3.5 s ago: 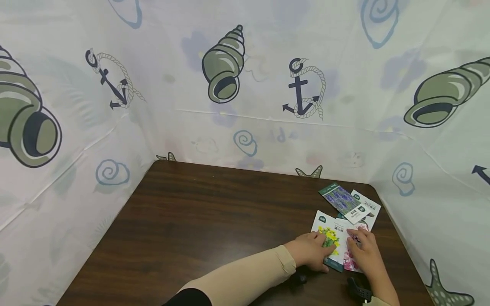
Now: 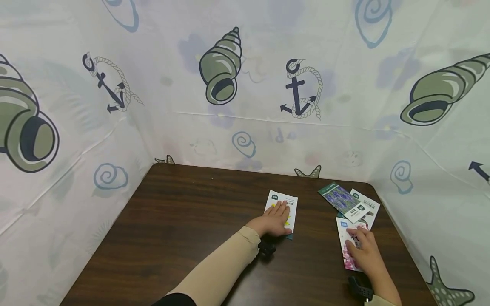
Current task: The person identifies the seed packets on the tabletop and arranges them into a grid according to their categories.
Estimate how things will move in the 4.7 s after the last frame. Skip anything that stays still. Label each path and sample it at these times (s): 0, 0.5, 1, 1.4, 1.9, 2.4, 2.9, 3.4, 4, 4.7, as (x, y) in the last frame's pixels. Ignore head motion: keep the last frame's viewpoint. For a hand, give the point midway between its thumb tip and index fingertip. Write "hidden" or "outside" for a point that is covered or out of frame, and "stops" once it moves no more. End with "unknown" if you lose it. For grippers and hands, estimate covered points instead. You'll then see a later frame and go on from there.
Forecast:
white seed packet with yellow flowers: (279, 214) (273, 209) (266, 205) (259, 202) (249, 197) (238, 193) (228, 189) stops
white seed packet with pink blossoms: (354, 245) (354, 245) (354, 245) (354, 245) (354, 245) (354, 245) (354, 245) (354, 245) (349, 244) (342, 242)
left hand: (284, 218) (278, 212) (271, 207) (264, 203) (254, 198) (243, 194) (233, 190) stops

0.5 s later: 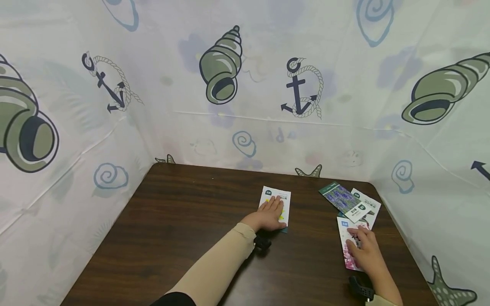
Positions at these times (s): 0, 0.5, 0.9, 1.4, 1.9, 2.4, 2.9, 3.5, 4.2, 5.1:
white seed packet with yellow flowers: (273, 209) (266, 204) (259, 201) (249, 197) (239, 192) (228, 189) stops
white seed packet with pink blossoms: (355, 244) (355, 244) (355, 244) (355, 244) (355, 244) (355, 244) (355, 244) (350, 244) (343, 242) (329, 237)
left hand: (278, 212) (271, 207) (265, 203) (255, 198) (244, 194) (234, 190) stops

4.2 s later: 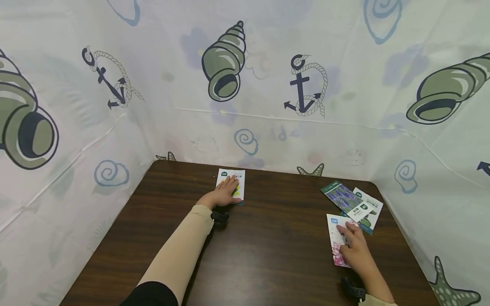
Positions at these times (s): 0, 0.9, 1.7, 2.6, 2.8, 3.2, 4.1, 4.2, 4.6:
white seed packet with pink blossoms: (345, 241) (331, 236) (319, 227) (306, 214) (302, 211) (298, 208) (293, 203) (291, 203) (287, 199)
right hand: (332, 237) (318, 236) (306, 226) (294, 213) (291, 210) (287, 207) (281, 205) (280, 204) (275, 201)

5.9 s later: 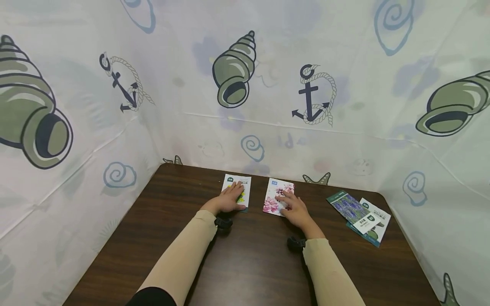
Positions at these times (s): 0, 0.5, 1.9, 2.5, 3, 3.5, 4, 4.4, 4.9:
lavender seed packet: (353, 212) (353, 212) (353, 212) (353, 211) (353, 212) (351, 212) (349, 213) (347, 214) (339, 214)
right hand: (272, 203) (272, 204) (300, 195) (338, 204) (348, 209) (346, 211) (344, 211) (342, 212) (334, 213)

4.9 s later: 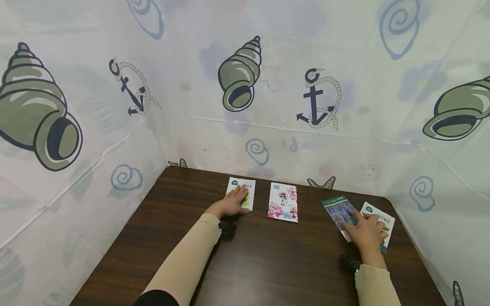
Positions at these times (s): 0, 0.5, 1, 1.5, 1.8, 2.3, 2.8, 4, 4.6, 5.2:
lavender seed packet: (345, 218) (337, 220) (335, 221) (332, 223) (330, 226) (329, 229) (327, 234) (320, 248) (315, 252) (310, 253)
right hand: (339, 217) (332, 220) (326, 218) (321, 220) (318, 222) (317, 226) (315, 231) (308, 244) (303, 249) (298, 250)

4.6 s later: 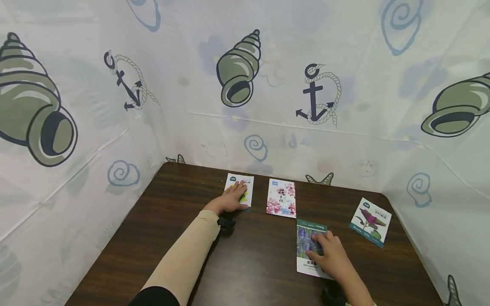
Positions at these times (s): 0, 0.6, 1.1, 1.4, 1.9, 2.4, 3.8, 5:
lavender seed packet: (313, 248) (308, 250) (298, 248) (289, 248) (273, 247) (261, 245) (239, 240) (232, 239)
right hand: (301, 245) (296, 246) (286, 244) (277, 244) (262, 244) (251, 244) (239, 244) (234, 244)

